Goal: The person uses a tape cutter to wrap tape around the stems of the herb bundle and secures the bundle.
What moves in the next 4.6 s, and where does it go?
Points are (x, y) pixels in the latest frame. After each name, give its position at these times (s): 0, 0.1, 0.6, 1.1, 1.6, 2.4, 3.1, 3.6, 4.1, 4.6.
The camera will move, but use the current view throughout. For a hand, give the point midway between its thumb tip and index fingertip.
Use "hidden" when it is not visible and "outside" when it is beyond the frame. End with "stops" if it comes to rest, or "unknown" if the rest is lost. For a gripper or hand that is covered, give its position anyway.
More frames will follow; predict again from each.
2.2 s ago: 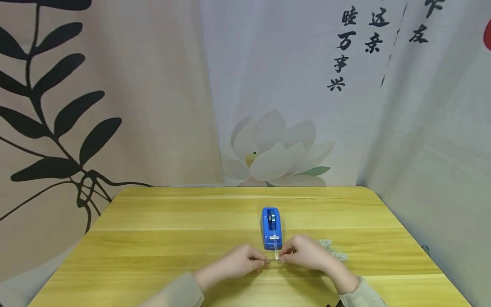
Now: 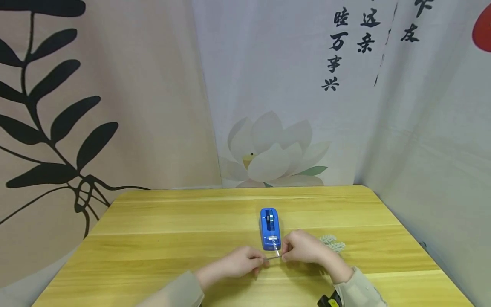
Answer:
left hand: (262, 263) (262, 262) (260, 261) (261, 259) (260, 261) (257, 256) (254, 257) (254, 255) stops

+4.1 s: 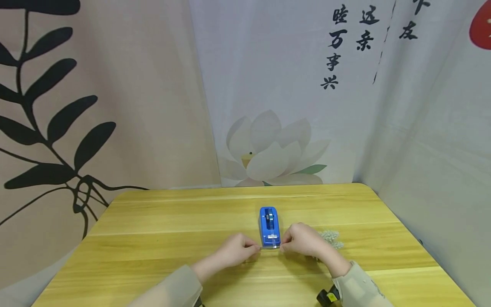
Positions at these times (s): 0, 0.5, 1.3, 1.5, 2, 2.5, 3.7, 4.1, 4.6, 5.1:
left hand: (255, 252) (255, 251) (256, 249) (257, 250) (256, 251) (254, 244) (261, 214) stops

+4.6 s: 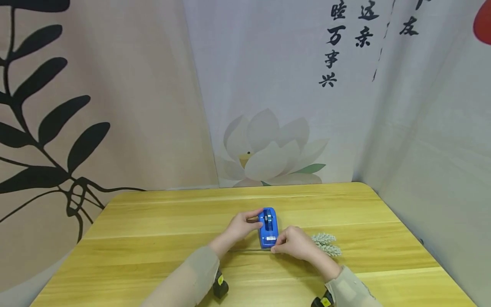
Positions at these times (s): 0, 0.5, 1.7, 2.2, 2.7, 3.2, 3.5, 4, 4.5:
left hand: (259, 215) (259, 215) (259, 215) (258, 215) (249, 243) (252, 246) (250, 244) stops

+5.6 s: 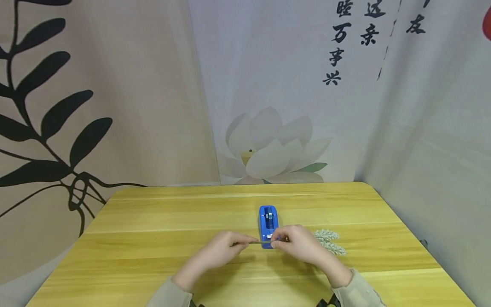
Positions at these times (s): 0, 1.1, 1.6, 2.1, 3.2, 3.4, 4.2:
pale green herb bundle with long stems: (291, 242) (290, 242) (290, 242) (291, 241) (288, 260) stops
left hand: (249, 243) (248, 241) (249, 243) (246, 248) (235, 265) (234, 268) (231, 271)
right hand: (267, 245) (268, 239) (269, 241) (276, 244) (283, 263) stops

